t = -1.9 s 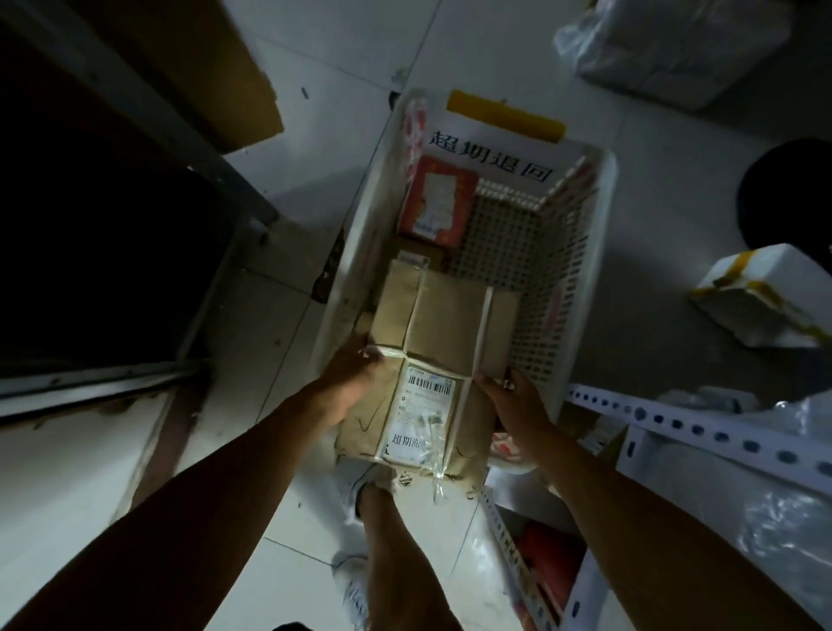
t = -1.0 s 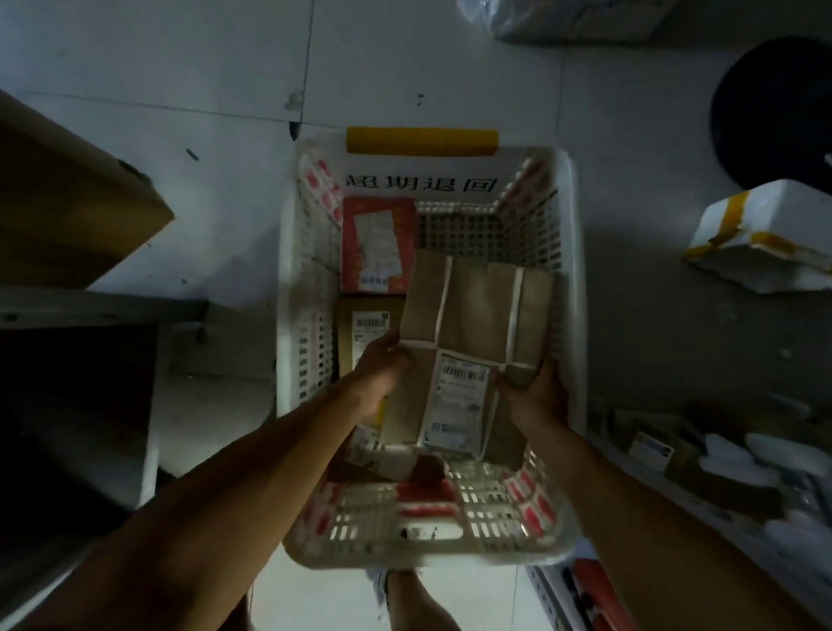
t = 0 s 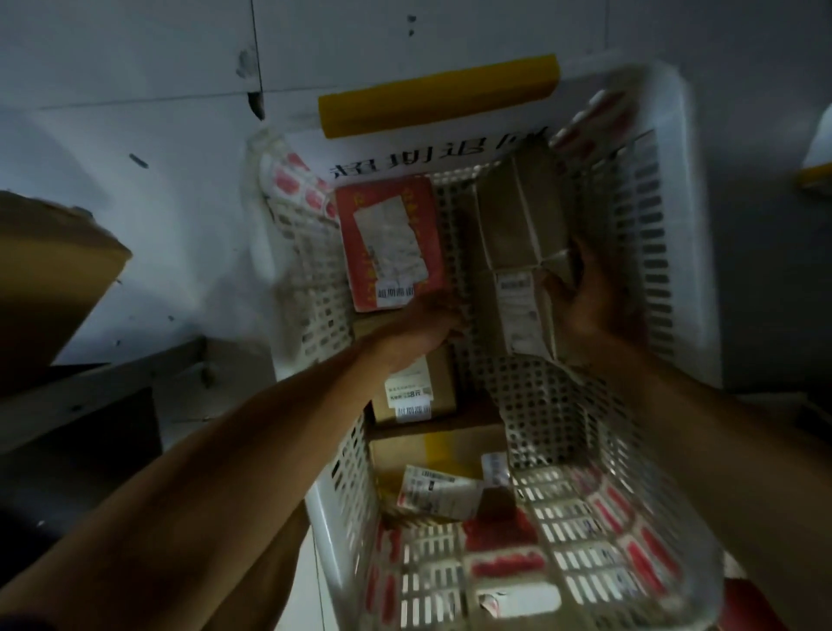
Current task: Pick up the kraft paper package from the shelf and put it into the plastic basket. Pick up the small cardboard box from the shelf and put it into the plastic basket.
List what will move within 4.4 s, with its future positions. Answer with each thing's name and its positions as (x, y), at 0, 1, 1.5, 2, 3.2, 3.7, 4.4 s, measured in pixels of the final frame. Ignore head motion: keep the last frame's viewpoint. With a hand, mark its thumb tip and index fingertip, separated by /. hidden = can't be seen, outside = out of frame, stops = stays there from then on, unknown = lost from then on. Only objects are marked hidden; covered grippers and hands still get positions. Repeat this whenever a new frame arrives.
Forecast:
kraft paper package tied with white straps: (523, 260) (503, 266) (502, 268) (502, 268) hidden hidden hidden
left hand: (463, 321)/(472, 314) (448, 341)/(458, 335) (436, 332)/(452, 340) (403, 557)/(427, 467) outside outside outside
right hand: (542, 276)/(569, 240) (497, 325)/(538, 279) (514, 315)/(522, 288) (576, 476)/(544, 391) outside outside outside

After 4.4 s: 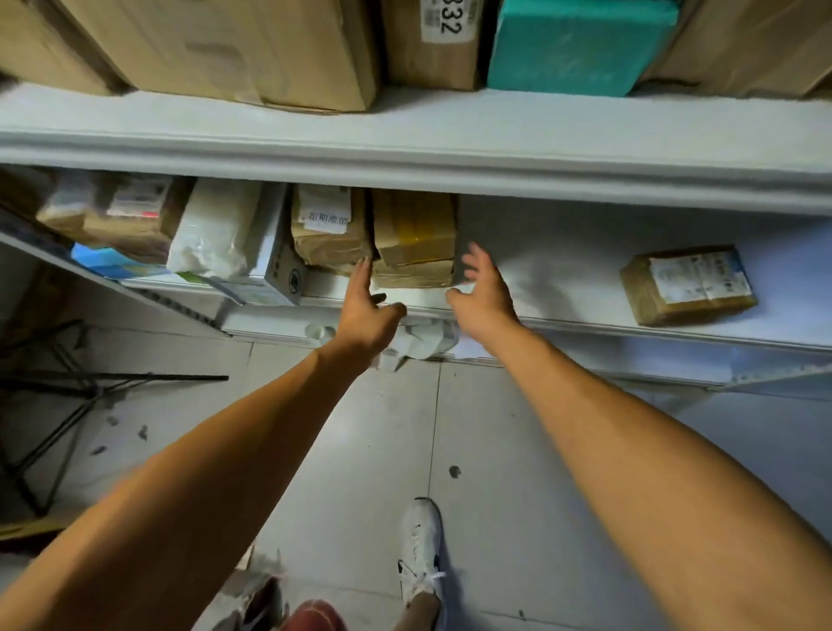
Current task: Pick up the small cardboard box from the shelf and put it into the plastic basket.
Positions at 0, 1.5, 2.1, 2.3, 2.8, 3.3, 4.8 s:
slim cardboard box with torn label: (413, 228) (538, 405) (521, 409) (555, 425) (708, 556) outside outside
left hand: (399, 311)/(372, 258) (526, 437)/(512, 392) (494, 421)/(489, 383) (530, 433)/(525, 393) (704, 567)/(692, 508) outside outside
right hand: (451, 293)/(471, 246) (560, 422)/(550, 403) (564, 431)/(550, 403) (606, 457)/(582, 421) (755, 610)/(739, 571) outside outside

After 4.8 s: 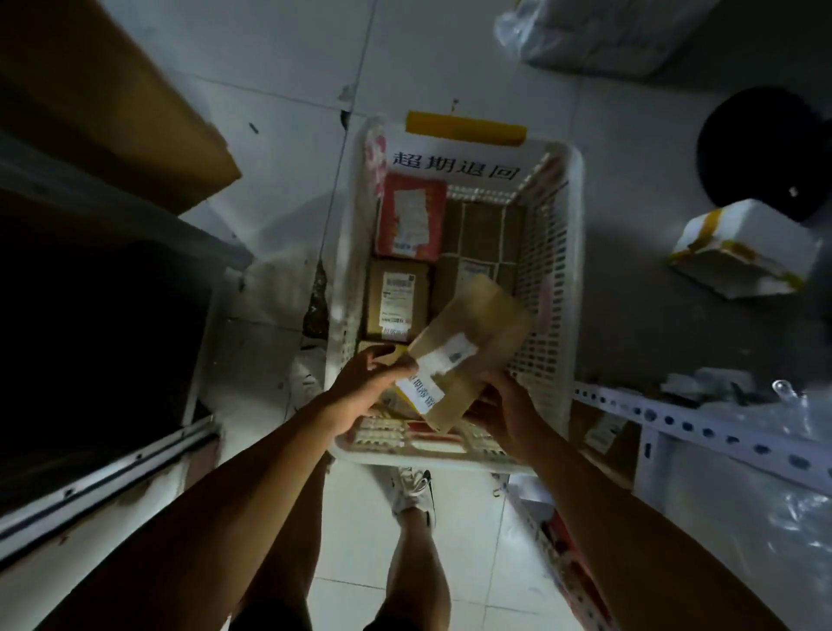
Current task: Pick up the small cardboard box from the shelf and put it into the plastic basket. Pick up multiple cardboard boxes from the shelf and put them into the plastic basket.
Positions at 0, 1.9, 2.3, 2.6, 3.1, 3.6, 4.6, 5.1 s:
slim cardboard box with torn label: (462, 353) (474, 328) (471, 326) (476, 321) hidden hidden hidden hidden
left hand: (421, 368)/(406, 352) (440, 317)/(431, 311) (436, 316)/(434, 310) (400, 317)/(411, 308) (306, 358)/(311, 335) (160, 586)/(151, 549) outside outside

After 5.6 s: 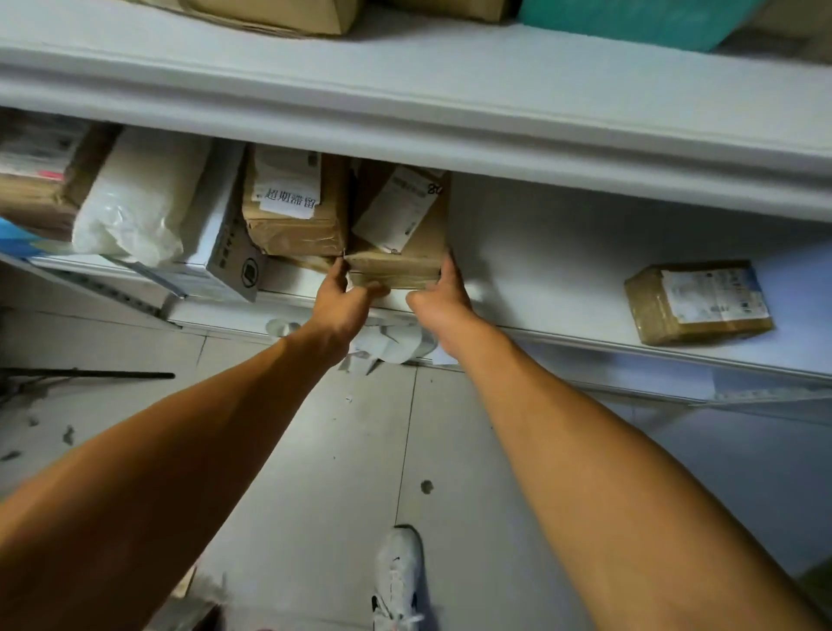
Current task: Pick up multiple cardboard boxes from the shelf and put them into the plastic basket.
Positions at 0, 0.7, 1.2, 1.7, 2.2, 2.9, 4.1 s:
cardboard box with 0180 sticker: (398, 224) (433, 336) (451, 369) (478, 397) (451, 401) (373, 359) (483, 259)
small cardboard box with barcode label and white sticker: (296, 202) (296, 202) (296, 202) (296, 202) (296, 202) (296, 202) (294, 184)
left hand: (384, 289)/(362, 258) (408, 368)/(410, 375) (435, 408)/(411, 399) (449, 425)/(446, 363) (423, 389)/(422, 388) (328, 368)/(377, 392) (335, 230)/(249, 217)
right hand: (412, 295)/(445, 239) (478, 369)/(495, 363) (483, 423)/(541, 370) (513, 372)/(455, 405) (433, 438)/(493, 381) (462, 382)/(463, 363) (422, 359)/(438, 350)

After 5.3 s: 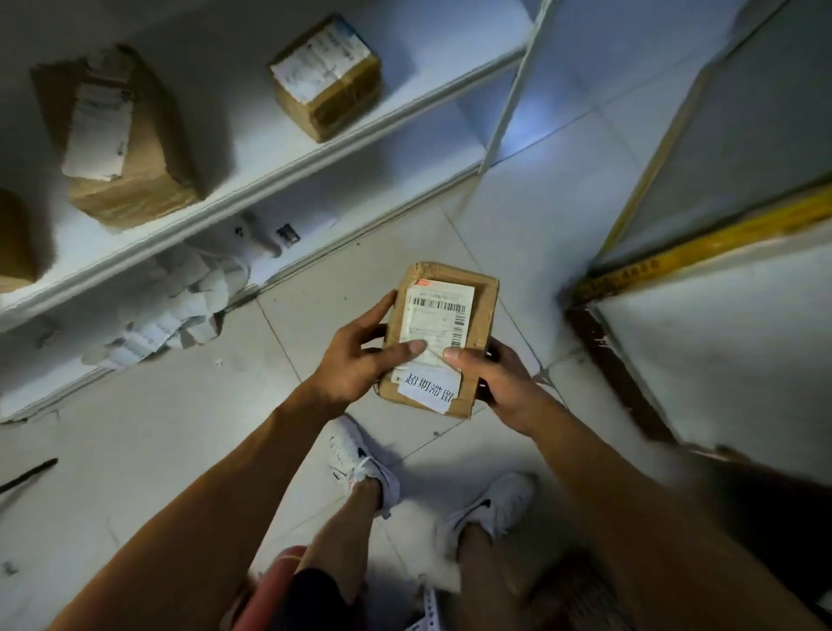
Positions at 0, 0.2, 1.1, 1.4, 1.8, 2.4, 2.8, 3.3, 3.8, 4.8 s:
small cardboard box with barcode label and white sticker: (437, 341) (550, 391) outside outside outside outside outside outside outside hidden
left hand: (422, 345)/(404, 290) (529, 391)/(518, 338) outside outside outside outside outside outside outside outside
right hand: (442, 359)/(443, 336) (542, 408)/(538, 386) outside outside outside outside outside outside outside outside

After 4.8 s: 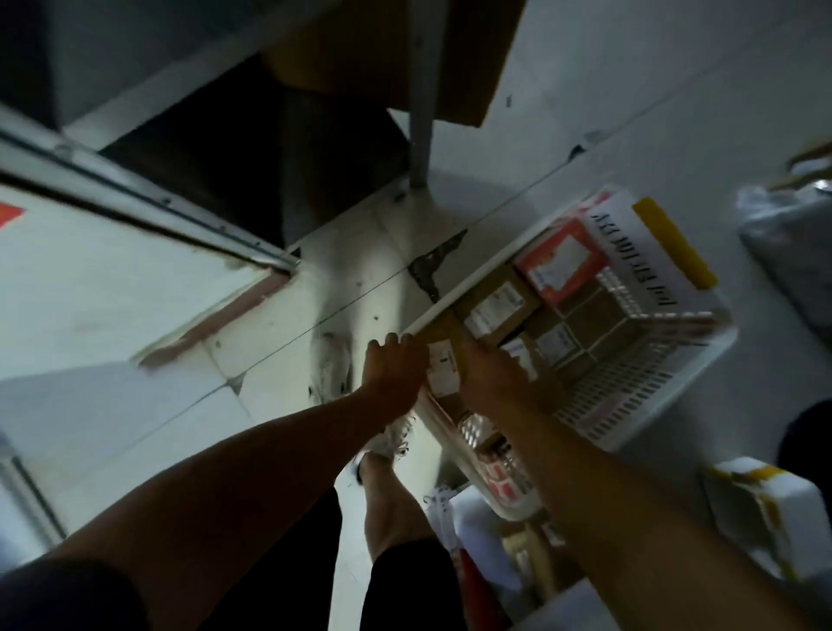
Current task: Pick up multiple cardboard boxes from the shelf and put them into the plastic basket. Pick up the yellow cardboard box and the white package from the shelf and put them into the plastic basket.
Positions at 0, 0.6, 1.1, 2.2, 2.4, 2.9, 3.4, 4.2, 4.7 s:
left hand: (405, 372)/(415, 343) (160, 581)/(169, 542) outside outside outside outside outside outside outside
right hand: (461, 374)/(467, 347) (233, 523)/(220, 489) outside outside outside outside outside outside outside

